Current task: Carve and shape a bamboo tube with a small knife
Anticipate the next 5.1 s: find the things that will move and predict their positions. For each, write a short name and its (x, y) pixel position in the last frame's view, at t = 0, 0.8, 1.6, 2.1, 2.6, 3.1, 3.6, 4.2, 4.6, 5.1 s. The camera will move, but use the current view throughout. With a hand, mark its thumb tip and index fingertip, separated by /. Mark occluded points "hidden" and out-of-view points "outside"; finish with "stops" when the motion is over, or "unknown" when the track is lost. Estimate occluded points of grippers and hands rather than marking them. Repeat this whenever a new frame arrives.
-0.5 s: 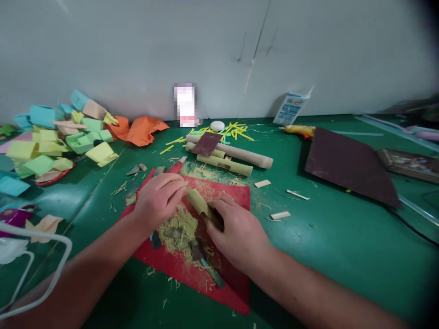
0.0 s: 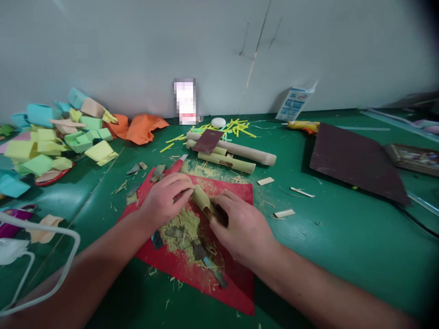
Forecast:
left hand: (191, 189)/(196, 188) (197, 191)/(201, 192) (198, 195)/(202, 197) (199, 197)/(202, 200) (199, 197)/(202, 201) (201, 199)/(203, 203) (198, 195)/(202, 197) (198, 195)/(200, 197) (192, 187)/(197, 185) (192, 186)/(197, 185)
right hand: (214, 213)/(210, 211) (214, 214)/(212, 214) (213, 215)/(213, 215) (213, 214)/(213, 215) (213, 215)/(212, 214) (213, 215)/(213, 214) (214, 214)/(213, 214) (214, 213)/(213, 214) (216, 210)/(211, 207) (210, 226)/(214, 212)

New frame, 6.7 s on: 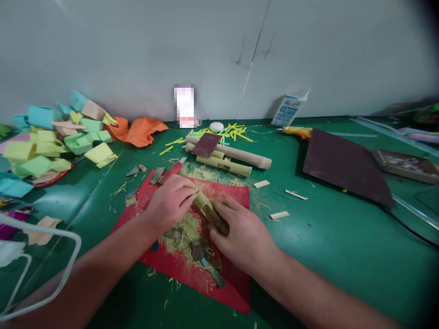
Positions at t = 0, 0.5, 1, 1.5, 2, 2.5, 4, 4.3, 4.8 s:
left hand: (198, 196)/(203, 195) (197, 198)/(203, 198) (188, 190)/(193, 188) (200, 197)/(204, 197) (202, 199)/(207, 199) (199, 197)/(205, 196) (202, 197)/(207, 199) stops
right hand: (216, 224)/(213, 221) (216, 224)/(212, 220) (216, 225)/(214, 222) (214, 221)/(212, 216) (215, 222)/(217, 218) (216, 221)/(217, 220) (216, 220)/(219, 221) (216, 221)/(219, 223) (216, 220)/(222, 224)

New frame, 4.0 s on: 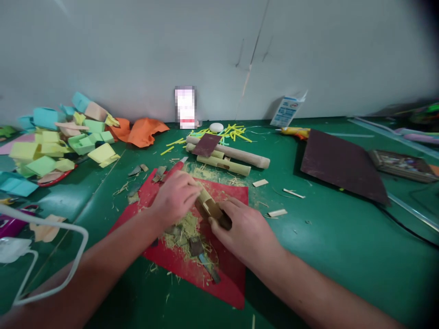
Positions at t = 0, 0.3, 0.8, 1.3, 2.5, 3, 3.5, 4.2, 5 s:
left hand: (202, 195)/(206, 197) (202, 194)/(205, 196) (202, 197)/(206, 198) (201, 194)/(203, 197) (202, 193)/(206, 195) (190, 182)/(196, 181) (192, 185)/(198, 185) (202, 199)/(208, 199) (202, 198)/(206, 197)

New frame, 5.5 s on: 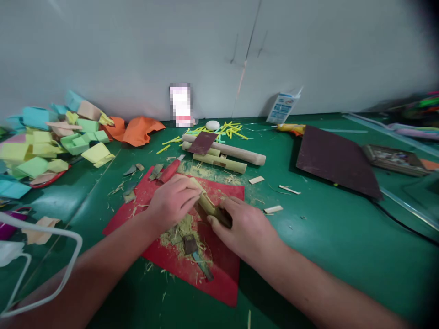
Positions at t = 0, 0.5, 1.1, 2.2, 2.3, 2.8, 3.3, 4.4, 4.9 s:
left hand: (198, 196)/(204, 194) (201, 198)/(206, 196) (198, 193)/(203, 193) (199, 195)/(205, 196) (193, 187)/(199, 187) (201, 197)/(208, 195) (198, 193)/(205, 192) (200, 196)/(207, 196) (179, 175)/(181, 174)

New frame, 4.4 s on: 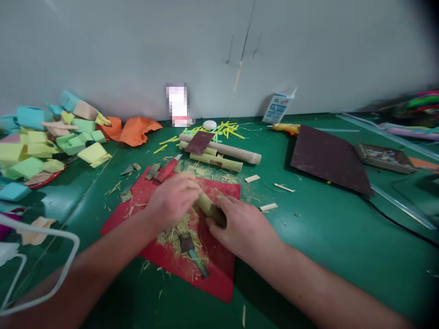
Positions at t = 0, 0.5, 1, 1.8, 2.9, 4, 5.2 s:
small piece of sandpaper: hidden (178, 178) (179, 175) (181, 179) (199, 205) (186, 188) hidden
left hand: (197, 196)/(204, 195) (177, 175)/(178, 174) (178, 176)/(180, 172) (182, 183)/(185, 169) (201, 206)/(203, 204) (189, 188)/(193, 185) (193, 192)/(195, 195)
right hand: (214, 219)/(219, 217) (214, 219)/(220, 217) (214, 218)/(220, 217) (214, 218)/(220, 217) (210, 211)/(205, 210) (211, 219)/(217, 216) (210, 219)/(215, 216)

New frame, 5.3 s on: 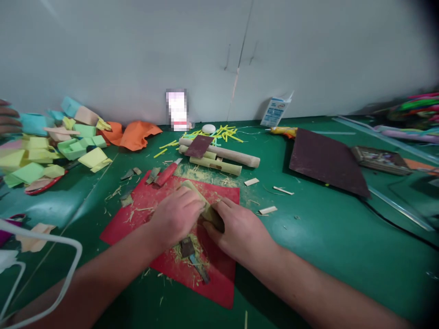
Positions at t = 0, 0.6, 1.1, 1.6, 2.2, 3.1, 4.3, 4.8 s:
left hand: (195, 197)/(197, 202) (196, 198)/(196, 204) (197, 199)/(198, 205) (197, 198)/(197, 205) (195, 192)/(197, 193) (194, 191)/(190, 199) (197, 196)/(197, 200) (188, 187)/(190, 188)
right hand: (210, 220)/(214, 218) (210, 219)/(214, 219) (209, 219)/(215, 220) (209, 221)/(216, 221) (208, 225)/(214, 220) (211, 223)/(215, 222) (208, 224)/(215, 224) (210, 228)/(217, 228)

